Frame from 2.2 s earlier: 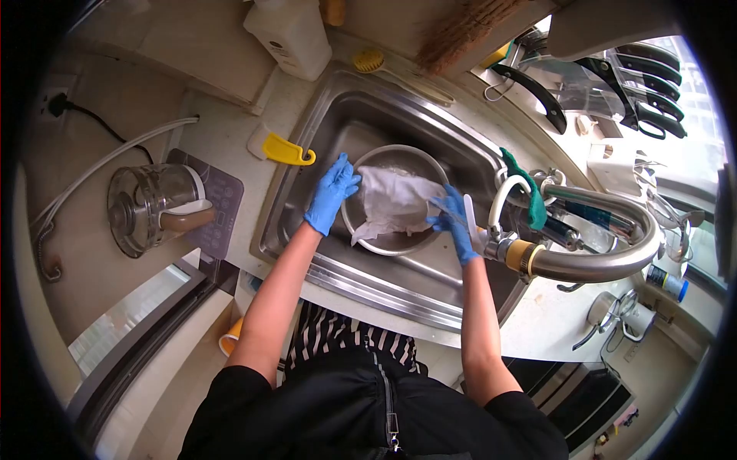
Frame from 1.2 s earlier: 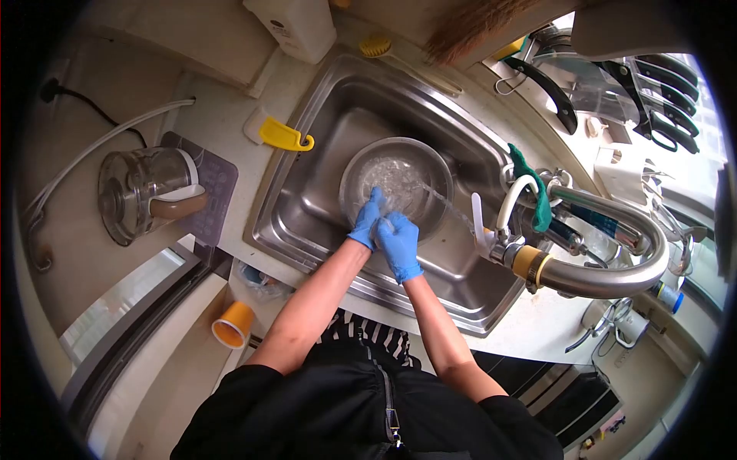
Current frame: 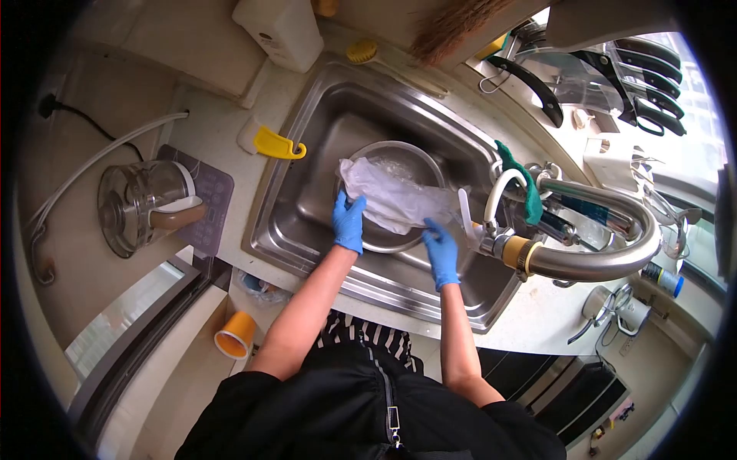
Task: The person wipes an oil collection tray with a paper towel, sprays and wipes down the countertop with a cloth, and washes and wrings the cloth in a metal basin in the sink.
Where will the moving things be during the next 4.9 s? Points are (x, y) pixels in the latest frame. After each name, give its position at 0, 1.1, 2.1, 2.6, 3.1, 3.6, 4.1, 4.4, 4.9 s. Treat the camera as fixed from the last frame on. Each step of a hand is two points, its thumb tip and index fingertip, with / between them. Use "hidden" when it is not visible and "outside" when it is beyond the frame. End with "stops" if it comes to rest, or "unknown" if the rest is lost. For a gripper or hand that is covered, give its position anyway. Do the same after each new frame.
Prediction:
white cloth: (391, 199) (381, 232) (395, 217) (398, 213) (388, 208) (384, 199) (366, 199) (380, 217) (382, 221)
left hand: (363, 195)/(355, 181) (378, 193)/(391, 200) (388, 211)/(386, 209) (395, 212)/(396, 210) (380, 198)/(390, 198) (352, 194)/(343, 190) (356, 197)/(357, 191) (371, 189)/(390, 200) (374, 201)/(393, 211)
right hand: (428, 234)/(430, 225) (375, 244)/(376, 232) (407, 216)/(398, 211) (411, 207)/(401, 197) (407, 210)/(407, 202) (426, 203)/(427, 195) (382, 212)/(375, 205) (380, 221)/(378, 210) (377, 214)/(380, 218)

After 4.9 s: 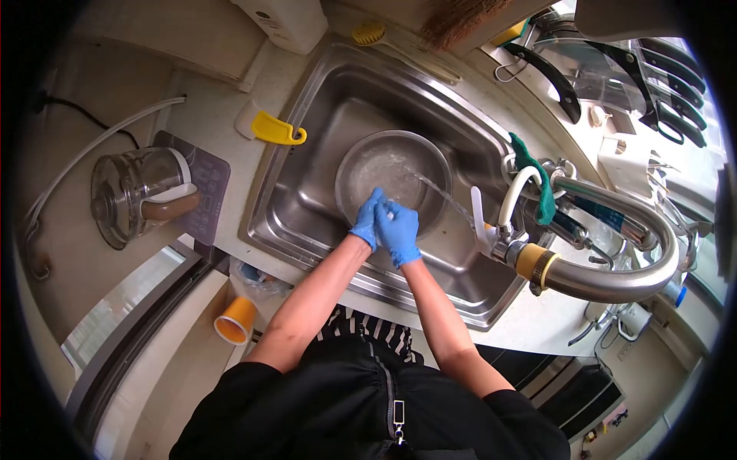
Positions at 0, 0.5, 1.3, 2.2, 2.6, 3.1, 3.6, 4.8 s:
white cloth: (386, 212) (385, 183) (388, 181) (389, 200) (401, 207) (367, 178) (383, 195) (386, 213)
left hand: (378, 190)/(397, 201) (364, 186)/(362, 176) (357, 191)/(351, 179) (375, 176)/(390, 179) (390, 189)/(400, 191) (368, 187)/(369, 186) (374, 189)/(377, 189) (378, 178)/(386, 177)
right hand: (380, 205)/(383, 209) (404, 203)/(411, 190) (440, 199)/(447, 182) (374, 225)/(377, 228) (413, 193)/(417, 203) (379, 197)/(384, 193) (417, 203)/(415, 196) (378, 228)/(382, 230)

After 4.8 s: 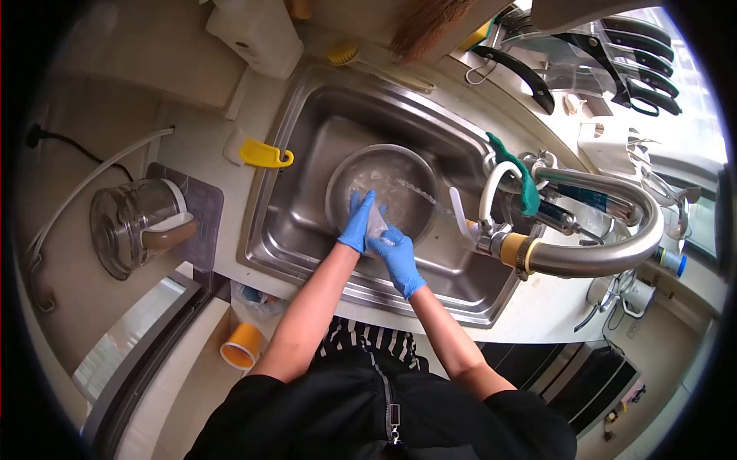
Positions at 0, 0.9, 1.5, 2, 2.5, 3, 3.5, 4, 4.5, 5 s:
white cloth: (377, 224) (366, 195) (376, 217) (384, 213) (376, 212) (378, 217) (380, 221) (390, 203) (382, 197) (391, 202)
left hand: (366, 191)/(373, 190) (347, 197)/(340, 194) (367, 191)/(380, 195) (383, 213)/(381, 205) (378, 202)/(380, 197) (381, 192)/(390, 197) (359, 204)/(360, 202) (379, 184)/(373, 173) (352, 196)/(357, 189) (344, 210)/(352, 203)
right hand: (370, 240)/(375, 241) (385, 202)/(388, 199) (372, 235)/(375, 242) (394, 203)/(398, 198) (380, 193)/(371, 195) (373, 211)/(373, 197) (389, 214)/(383, 214) (467, 222)/(467, 218) (430, 208)/(433, 204) (403, 203)/(402, 208)

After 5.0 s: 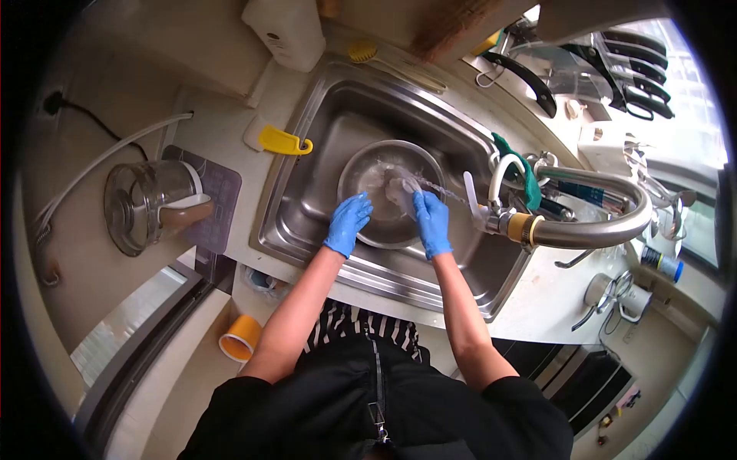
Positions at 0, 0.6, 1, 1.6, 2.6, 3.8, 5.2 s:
white cloth: (402, 193) (397, 210) (421, 231) (413, 224) (434, 232) hidden (380, 239)
left hand: (357, 199)/(364, 193) (392, 199)/(410, 211) (426, 223)/(434, 225) (423, 230)/(425, 229) (438, 247)/(429, 251) (448, 230)/(477, 209) (409, 241)/(392, 225)
right hand: (414, 194)/(412, 199) (404, 222)/(407, 218) (434, 202)/(418, 202) (440, 277)/(448, 246) (454, 258)/(465, 233) (446, 247)/(447, 241) (458, 271)/(463, 265)

